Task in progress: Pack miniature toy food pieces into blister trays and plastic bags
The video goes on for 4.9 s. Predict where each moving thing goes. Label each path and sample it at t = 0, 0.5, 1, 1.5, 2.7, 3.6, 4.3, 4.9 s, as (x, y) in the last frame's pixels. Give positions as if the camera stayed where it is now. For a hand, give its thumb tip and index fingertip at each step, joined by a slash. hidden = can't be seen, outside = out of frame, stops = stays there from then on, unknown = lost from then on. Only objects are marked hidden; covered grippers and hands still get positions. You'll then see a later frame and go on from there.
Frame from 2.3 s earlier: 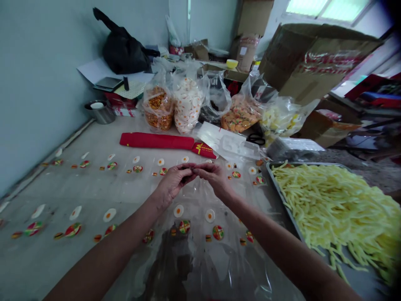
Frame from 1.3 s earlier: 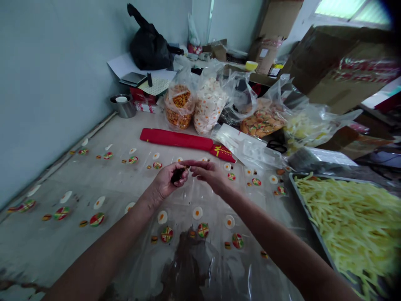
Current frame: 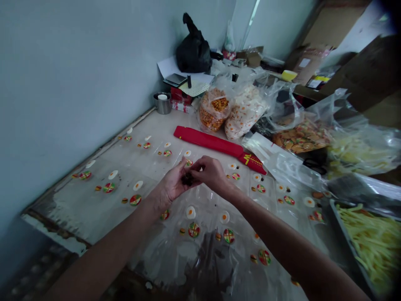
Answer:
handful of brown cola bottle miniatures: (188, 177) (173, 168) (173, 172) (152, 165) (126, 163) (109, 167) (110, 177) (61, 209)
left hand: (187, 160)/(199, 167) (173, 155)/(183, 156) (173, 157)/(182, 162) (155, 155)/(161, 153) (129, 152)/(136, 149) (114, 160)/(118, 151) (114, 166)/(114, 162) (56, 192)/(73, 185)
right hand: (192, 171)/(192, 170) (193, 153)/(196, 152) (181, 168)/(177, 166) (175, 146)/(172, 145) (151, 139)/(153, 138) (138, 134)/(135, 133) (118, 166)/(114, 168) (98, 167)/(93, 168)

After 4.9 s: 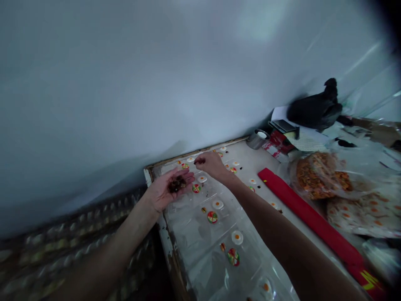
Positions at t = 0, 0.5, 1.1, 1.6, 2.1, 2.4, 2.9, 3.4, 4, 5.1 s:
handful of brown cola bottle miniatures: (176, 184) (184, 186) (180, 184) (188, 193) (195, 199) (200, 207) (204, 215) (228, 220) (253, 240) outside
left hand: (180, 170)/(190, 171) (182, 167)/(196, 174) (185, 173)/(192, 171) (189, 175)/(200, 180) (200, 184)/(209, 186) (204, 192)/(213, 191) (208, 194)/(219, 198) (235, 207)/(244, 209) (260, 222)/(272, 232) (334, 298)/outside
right hand: (200, 165)/(196, 163) (193, 179)/(188, 179) (206, 178)/(200, 175) (212, 184)/(205, 180) (224, 191)/(220, 189) (232, 213)/(232, 213) (225, 209)/(222, 207) (263, 250)/(258, 246) (271, 244)/(266, 243) outside

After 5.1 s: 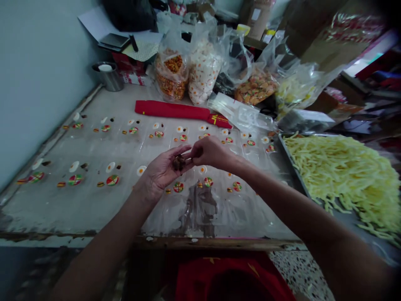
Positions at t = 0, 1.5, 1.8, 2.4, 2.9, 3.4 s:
handful of brown cola bottle miniatures: (179, 162) (227, 164) (224, 163) (243, 167) (247, 170) (258, 171)
left hand: (183, 150)/(190, 147) (228, 145)/(237, 151) (226, 145)/(235, 149) (248, 149)/(255, 153) (250, 149)/(258, 158) (267, 153)/(273, 159)
right hand: (196, 162)/(193, 161) (247, 177)/(243, 179) (248, 170)/(241, 168) (273, 176)/(273, 177) (268, 171)/(268, 171) (305, 182)/(301, 179)

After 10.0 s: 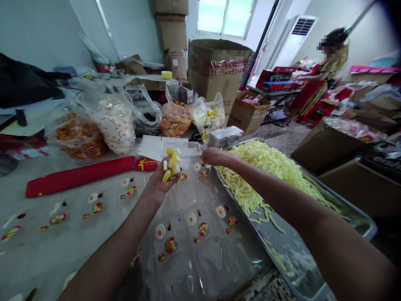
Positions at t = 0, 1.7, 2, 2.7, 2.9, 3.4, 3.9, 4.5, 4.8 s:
handful of yellow-white popsicle miniatures: (171, 165) hidden hidden (160, 206) (158, 214) (132, 205) (118, 220) (81, 222) (73, 228)
yellow-white popsicle miniature: hidden hidden (186, 156) (180, 166) hidden hidden hidden hidden hidden
right hand: (208, 162)/(204, 164) (171, 166)/(176, 170) (190, 156)/(192, 157) (171, 177)/(175, 185) (163, 174)/(168, 176) (165, 176)/(167, 172) (125, 190)/(137, 188) (125, 183)/(132, 183) (78, 209)/(91, 212)

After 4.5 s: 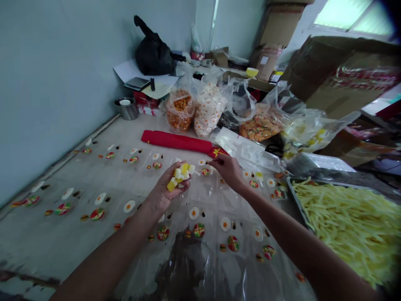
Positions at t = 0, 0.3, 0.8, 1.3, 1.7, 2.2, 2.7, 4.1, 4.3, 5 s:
handful of yellow-white popsicle miniatures: (180, 176) (178, 178) (157, 176) (159, 175) (147, 176) (127, 177) (129, 187) (73, 190) (69, 186) (72, 189)
yellow-white popsicle miniature: hidden hidden hidden hidden (167, 152) (164, 160) hidden hidden hidden hidden
yellow-white popsicle miniature: hidden hidden hidden hidden hidden hidden hidden (116, 166) (118, 149) hidden
left hand: (184, 164)/(184, 165) (183, 165)/(182, 167) (161, 162)/(161, 164) (161, 161)/(161, 164) (147, 163)/(150, 164) (129, 161)/(131, 162) (130, 167)/(135, 170) (64, 176)/(73, 175) (59, 172)/(69, 172) (64, 170)/(69, 174)
right hand: (209, 162)/(213, 164) (193, 168)/(195, 174) (190, 173)/(190, 175) (161, 168)/(168, 170) (169, 147)/(173, 152) (162, 168)/(167, 170) (134, 159)/(135, 158) (114, 163)/(118, 161) (116, 148)/(118, 147) (61, 197)/(37, 204)

